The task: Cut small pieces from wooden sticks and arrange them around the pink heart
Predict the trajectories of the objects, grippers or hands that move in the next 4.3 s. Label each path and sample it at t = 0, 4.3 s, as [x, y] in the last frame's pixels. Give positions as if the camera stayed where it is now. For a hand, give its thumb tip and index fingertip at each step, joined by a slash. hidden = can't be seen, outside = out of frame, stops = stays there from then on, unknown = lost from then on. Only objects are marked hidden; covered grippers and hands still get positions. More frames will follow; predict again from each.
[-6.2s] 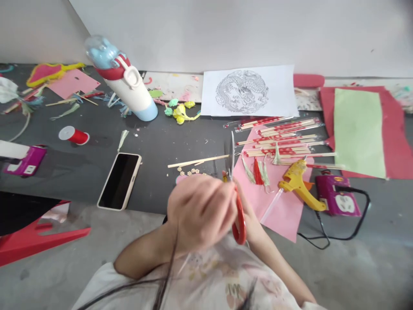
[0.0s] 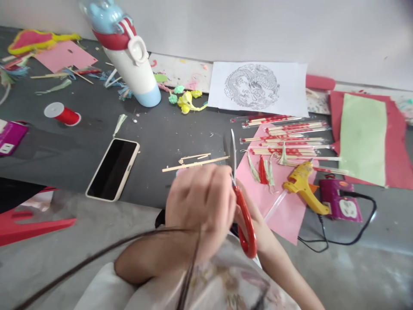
red and yellow handled scissors: [235, 186] [241, 180]
left hand: [227, 185]/[233, 172] [241, 175]/[245, 161]

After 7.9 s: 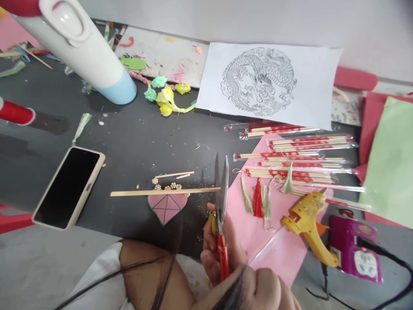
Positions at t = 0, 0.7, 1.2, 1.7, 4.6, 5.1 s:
red and yellow handled scissors: hidden [219, 229] [223, 246] [220, 259] hidden hidden

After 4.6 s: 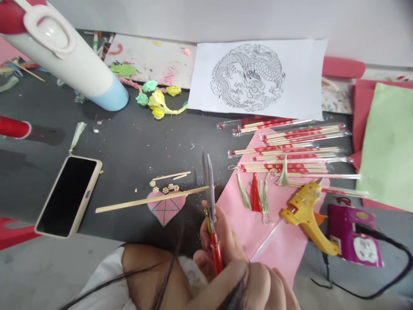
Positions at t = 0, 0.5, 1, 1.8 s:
red and yellow handled scissors: hidden hidden [216, 257] [221, 274]

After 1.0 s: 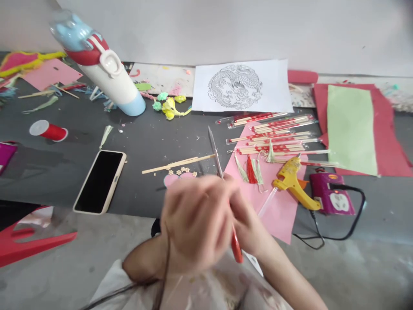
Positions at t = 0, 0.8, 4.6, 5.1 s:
red and yellow handled scissors: [224, 185] [228, 205] hidden hidden
left hand: [223, 198]/[242, 186] [195, 189]/[201, 198] unknown
right hand: [213, 202]/[213, 177] [209, 235]/[229, 184] unknown

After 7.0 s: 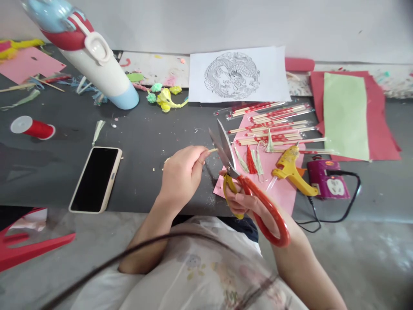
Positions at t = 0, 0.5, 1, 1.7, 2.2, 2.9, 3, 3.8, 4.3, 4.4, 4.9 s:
red and yellow handled scissors: [235, 176] [234, 177] [229, 182] [227, 181] [222, 172] [245, 162] [246, 161] [263, 163] [260, 175] [259, 174] [253, 172]
long wooden stick: [192, 156] [189, 159] [185, 165] [183, 169] [189, 163] [169, 157] [170, 156] [205, 142] [205, 146] [205, 147] [203, 145]
left hand: [206, 153]/[207, 159] [206, 154]/[208, 154] [203, 159]/[206, 162] [202, 161]/[206, 161] [206, 157]/[208, 162] [182, 144]/[189, 138] [185, 142]/[191, 134] [222, 138]/[229, 132] [226, 139]/[229, 137] [225, 139]/[229, 138] [218, 140]/[225, 141]
right hand: [234, 193]/[225, 188] [234, 198]/[226, 193] [231, 207]/[218, 178] [226, 200]/[214, 182] [220, 174]/[213, 184] [244, 165]/[238, 175] [245, 164]/[235, 172] [265, 175]/[243, 166] [262, 196]/[237, 173] [260, 196]/[235, 173] [252, 193]/[231, 168]

